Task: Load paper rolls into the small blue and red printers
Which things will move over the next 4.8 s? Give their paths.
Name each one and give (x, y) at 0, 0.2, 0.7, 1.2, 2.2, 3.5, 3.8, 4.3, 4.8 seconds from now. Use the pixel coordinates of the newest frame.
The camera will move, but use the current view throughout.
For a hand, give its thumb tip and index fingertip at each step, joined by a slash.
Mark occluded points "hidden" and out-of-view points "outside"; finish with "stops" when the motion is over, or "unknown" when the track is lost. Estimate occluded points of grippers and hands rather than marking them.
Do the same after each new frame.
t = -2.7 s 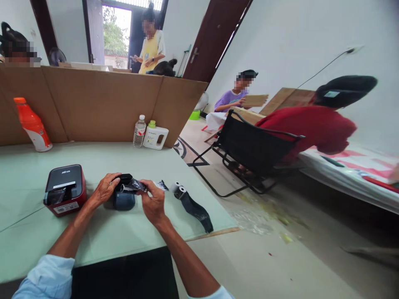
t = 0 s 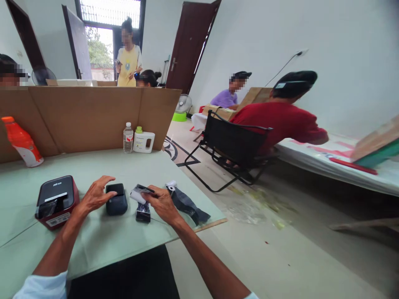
small white paper roll with dark tail: (140, 194) (142, 194) (136, 196) (119, 196) hidden hidden hidden hidden hidden
left hand: (117, 194)/(118, 183) (112, 198)/(113, 185) (111, 194)/(115, 185) (111, 186)/(115, 182) (111, 185)/(115, 182) (112, 196)/(115, 187) stops
right hand: (141, 194)/(144, 201) (144, 194)/(146, 199) (138, 197)/(142, 203) (125, 195)/(120, 196) (119, 202)/(117, 200) (123, 198)/(120, 188) stops

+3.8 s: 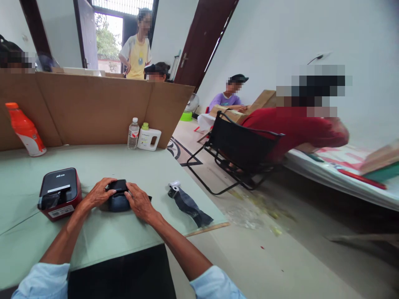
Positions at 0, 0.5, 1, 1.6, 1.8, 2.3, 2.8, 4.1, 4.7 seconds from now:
small blue printer: (118, 197) (119, 196) (118, 196) (118, 193) (118, 194) (119, 194) (128, 181) (147, 175) (147, 175)
small dark paper roll with short tail: (149, 199) (149, 199) (149, 199) (149, 199) (149, 199) (143, 207) (146, 204) (147, 207) (158, 198)
left hand: (115, 190)/(118, 181) (116, 189)/(119, 182) (115, 188)/(118, 181) (115, 210)/(117, 185) (116, 209)/(117, 184) (114, 210)/(116, 179) (125, 194)/(124, 168) (115, 227)/(120, 213) (89, 238)/(93, 226)
right hand: (126, 193)/(122, 183) (126, 194)/(122, 184) (126, 195)/(125, 183) (123, 200)/(122, 185) (122, 199)/(123, 185) (136, 199)/(136, 185) (141, 205)/(143, 192) (145, 216)/(144, 206) (155, 202)/(154, 192)

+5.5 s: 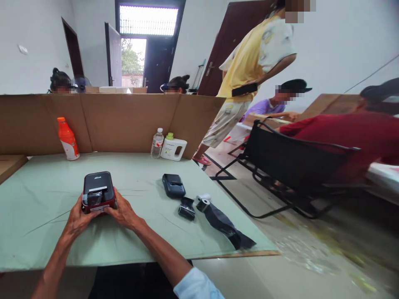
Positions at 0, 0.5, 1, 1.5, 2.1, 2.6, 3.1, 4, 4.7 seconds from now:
red printer with black lid: (99, 193) (140, 202) (138, 202) (139, 202) (137, 197) (136, 196) (136, 195) (139, 201) (137, 202)
paper roll with long black tail: (95, 199) (95, 199) (95, 199) (95, 199) (95, 199) (95, 199) (95, 199) (95, 199) (137, 207)
left hand: (102, 208)/(94, 193) (141, 220)/(130, 195) (128, 218)/(127, 196) (128, 217)/(128, 203) (128, 214)/(127, 200) (127, 213)/(127, 201) (127, 211)/(126, 201) (124, 195)/(125, 198) (124, 190)/(129, 183)
right hand: (104, 210)/(108, 185) (144, 219)/(149, 195) (144, 216)/(143, 196) (138, 218)/(142, 194) (135, 220)/(145, 186) (134, 221)/(145, 186) (135, 218)/(145, 184) (142, 212)/(145, 184) (144, 209)/(139, 193)

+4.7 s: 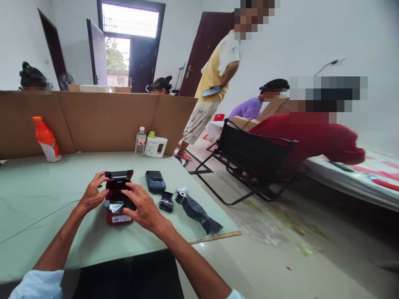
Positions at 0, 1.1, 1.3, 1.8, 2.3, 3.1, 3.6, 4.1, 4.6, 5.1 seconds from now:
red printer with black lid: (119, 201) (121, 202) (121, 201) (120, 198) (131, 181) stops
paper roll with long black tail: (117, 206) (122, 178) (135, 175) (170, 192) (195, 195) (227, 160) (209, 176) (203, 179) stops
left hand: (106, 190)/(111, 183) (111, 191)/(114, 179) (110, 191)/(114, 179) (111, 182)/(109, 179) (143, 194)/(146, 180) (204, 173)/(201, 172) (190, 170)/(193, 173) (192, 182)/(193, 169) (189, 178)/(195, 170) (190, 179)/(199, 172)
right hand: (125, 208)/(120, 192) (129, 172)/(131, 178) (143, 164)/(145, 173) (178, 183)/(178, 191) (198, 188)/(200, 199) (230, 157)/(233, 160) (221, 183)/(219, 181) (215, 190)/(209, 189) (209, 186)/(204, 184) (204, 185)/(204, 190)

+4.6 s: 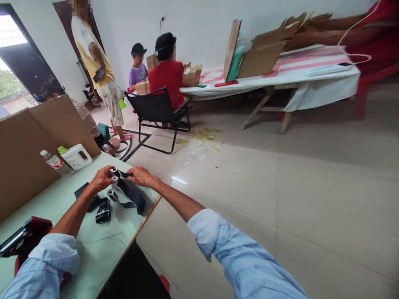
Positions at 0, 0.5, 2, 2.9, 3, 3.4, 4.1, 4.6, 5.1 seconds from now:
paper roll with long gray-black tail: (123, 197) (123, 197) (123, 197) (109, 213) (108, 211) (106, 217) (112, 219) (93, 214) (66, 247)
paper roll with long black tail: (122, 174) (121, 176) (115, 194) (114, 215) stops
left hand: (114, 182)/(116, 170) (116, 182)/(121, 169) (105, 202)/(114, 187) (96, 215)/(108, 204) (103, 221)/(111, 209) (99, 215)/(104, 216) (106, 221)/(113, 220) (89, 219)/(96, 210) (79, 273)/(88, 260)
right hand: (129, 179)/(127, 178) (123, 182)/(128, 184) (122, 202)/(122, 191) (119, 215)/(121, 220) (114, 211)/(115, 214) (95, 200)/(97, 206) (121, 227)/(112, 216) (87, 205)/(89, 209) (47, 237)/(61, 237)

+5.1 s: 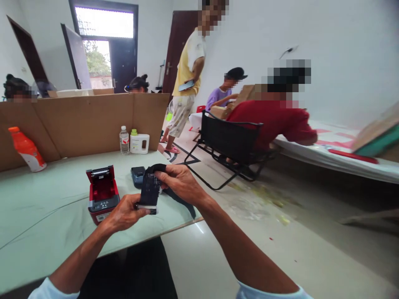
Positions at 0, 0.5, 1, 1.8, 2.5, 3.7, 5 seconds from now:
paper roll with long gray-black tail: (150, 189) (102, 187) (103, 188) (105, 192) (100, 209) (94, 207) (94, 207)
left hand: (153, 210)/(156, 208) (102, 196)/(108, 194) (106, 197)/(108, 197) (101, 196)/(104, 198) (88, 178)/(89, 171) (97, 217)/(96, 198) (91, 217)/(85, 193)
right hand: (154, 173)/(155, 180) (110, 179)/(109, 185) (111, 183)/(107, 186) (111, 187)/(106, 189) (114, 211)/(108, 209) (113, 222)/(115, 188) (102, 220)/(110, 184)

